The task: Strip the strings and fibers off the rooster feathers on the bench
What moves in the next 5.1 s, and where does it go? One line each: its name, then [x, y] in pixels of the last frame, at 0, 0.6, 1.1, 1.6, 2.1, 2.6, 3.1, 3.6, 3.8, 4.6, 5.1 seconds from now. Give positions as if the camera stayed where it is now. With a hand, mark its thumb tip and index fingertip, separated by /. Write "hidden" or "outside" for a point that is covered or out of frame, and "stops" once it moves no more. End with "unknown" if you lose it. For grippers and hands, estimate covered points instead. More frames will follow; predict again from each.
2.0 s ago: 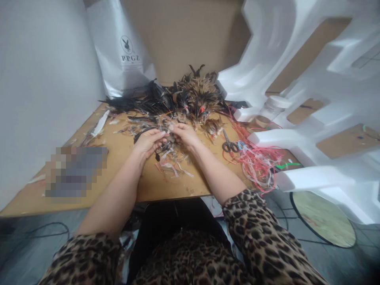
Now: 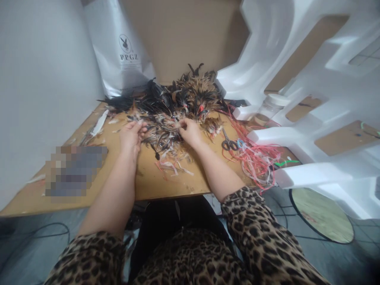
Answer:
small bunch of brown feathers: [137, 116] [123, 115] [119, 114] [116, 114] [120, 113] [144, 120] [139, 114] [141, 112] [143, 114] [146, 118] [145, 117]
left hand: [144, 121]/[142, 123] [130, 119]/[131, 123] [127, 119]/[127, 123] [125, 119]/[125, 122] [129, 118]/[129, 121] [147, 126]/[146, 125] [144, 122]/[141, 122] [146, 124]/[145, 123] [148, 125]/[146, 124] stops
right hand: [180, 129]/[178, 126] [152, 136]/[151, 137] [158, 131]/[158, 130] [140, 141]/[138, 145] [145, 133]/[147, 135] [149, 123]/[150, 124] [150, 116]/[153, 120] [144, 112]/[154, 117] [145, 112]/[154, 117] [148, 107]/[156, 116] [144, 116]/[151, 123]

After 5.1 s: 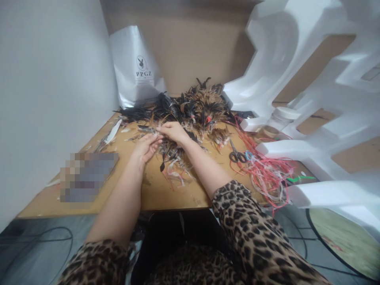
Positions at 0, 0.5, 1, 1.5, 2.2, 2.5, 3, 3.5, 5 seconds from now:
small bunch of brown feathers: [156, 128] [143, 125] [178, 149] [166, 147] [163, 140] [130, 122] [130, 132] [132, 131] [170, 136]
loose heap of mixed feathers: [172, 147] [172, 147] [172, 147] [171, 147] [170, 146] [173, 148] [169, 148] hidden [183, 149]
left hand: [158, 136]/[158, 135] [147, 128]/[146, 130] [176, 157]/[176, 159] [162, 157]/[165, 161] [163, 151]/[165, 153] [142, 132]/[141, 134] [139, 140]/[139, 146] [140, 134]/[140, 143] [167, 144]/[167, 142]
right hand: [155, 128]/[161, 134] [157, 125]/[157, 129] [161, 132]/[159, 133] [130, 128]/[127, 127] [148, 136]/[149, 138] [165, 145]/[166, 146] [137, 135]/[144, 126] unknown

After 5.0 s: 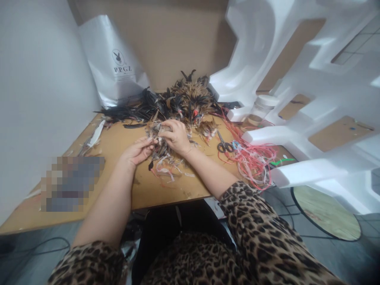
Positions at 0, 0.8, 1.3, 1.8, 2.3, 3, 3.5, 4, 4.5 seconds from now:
small bunch of brown feathers: [155, 133] [156, 132] [150, 129] [154, 129] [156, 129] [157, 129] [160, 131] [154, 133] [153, 125]
left hand: [153, 141]/[153, 139] [156, 140]/[158, 138] [153, 137]/[151, 135] [156, 139]/[156, 137] [157, 138]/[155, 137] [159, 139]/[158, 138] [162, 142]/[160, 142] [160, 145]/[160, 144] [158, 139]/[158, 138]
right hand: [164, 135]/[159, 135] [163, 133]/[160, 132] [166, 131]/[163, 131] [165, 133]/[160, 133] [163, 133]/[160, 129] [158, 134]/[161, 135] [160, 135]/[163, 137] [154, 138]/[155, 136] [163, 127]/[165, 128]

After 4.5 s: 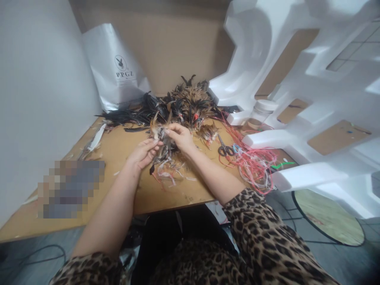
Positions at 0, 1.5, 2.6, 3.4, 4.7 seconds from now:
small bunch of brown feathers: [155, 129] [158, 130] [149, 126] [142, 125] [157, 129]
left hand: [160, 143]/[159, 142] [162, 140]/[160, 141] [156, 138]/[155, 139] [150, 137]/[149, 138] [160, 141]/[159, 142]
right hand: [165, 131]/[166, 132] [161, 136]/[163, 138] [161, 138]/[161, 138] [165, 152]/[166, 154] [161, 138]/[161, 138]

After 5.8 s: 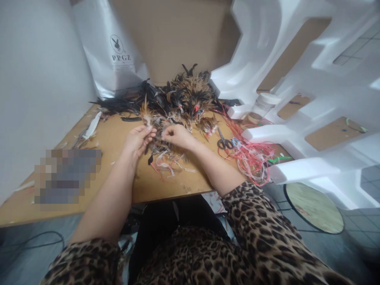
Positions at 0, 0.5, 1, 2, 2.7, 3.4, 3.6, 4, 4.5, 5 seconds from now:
small bunch of brown feathers: [146, 115] [145, 114] [155, 119] [157, 119] [159, 121] [157, 120] [160, 122] [159, 121] [153, 119] [152, 118]
left hand: [154, 128]/[153, 129] [152, 127]/[150, 129] [160, 133]/[160, 132] [161, 134]/[161, 135] [161, 134]/[163, 134] [161, 133]/[161, 134] [163, 135]/[162, 137] [163, 134]/[163, 136] [159, 132]/[159, 130] [160, 132]/[160, 133]
right hand: [163, 137]/[164, 139] [163, 137]/[164, 139] [160, 127]/[161, 129] [159, 130]/[161, 131] [159, 129]/[163, 131] [159, 128]/[159, 129] [159, 129]/[161, 131] [159, 128]/[160, 130] [159, 136]/[156, 126] [161, 131]/[159, 127]

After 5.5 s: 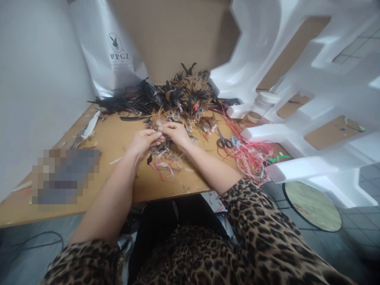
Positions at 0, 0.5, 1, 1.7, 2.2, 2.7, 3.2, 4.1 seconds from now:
small bunch of brown feathers: [159, 121] [137, 112] [130, 111] [155, 119] [146, 115] [150, 116] stops
left hand: [163, 134]/[162, 136] [146, 123]/[146, 125] [141, 122]/[142, 122] [159, 133]/[160, 132] [154, 128]/[155, 128] [157, 131]/[156, 131] stops
right hand: [158, 128]/[160, 130] [155, 146]/[157, 146] [162, 143]/[162, 145] [162, 127]/[163, 128] stops

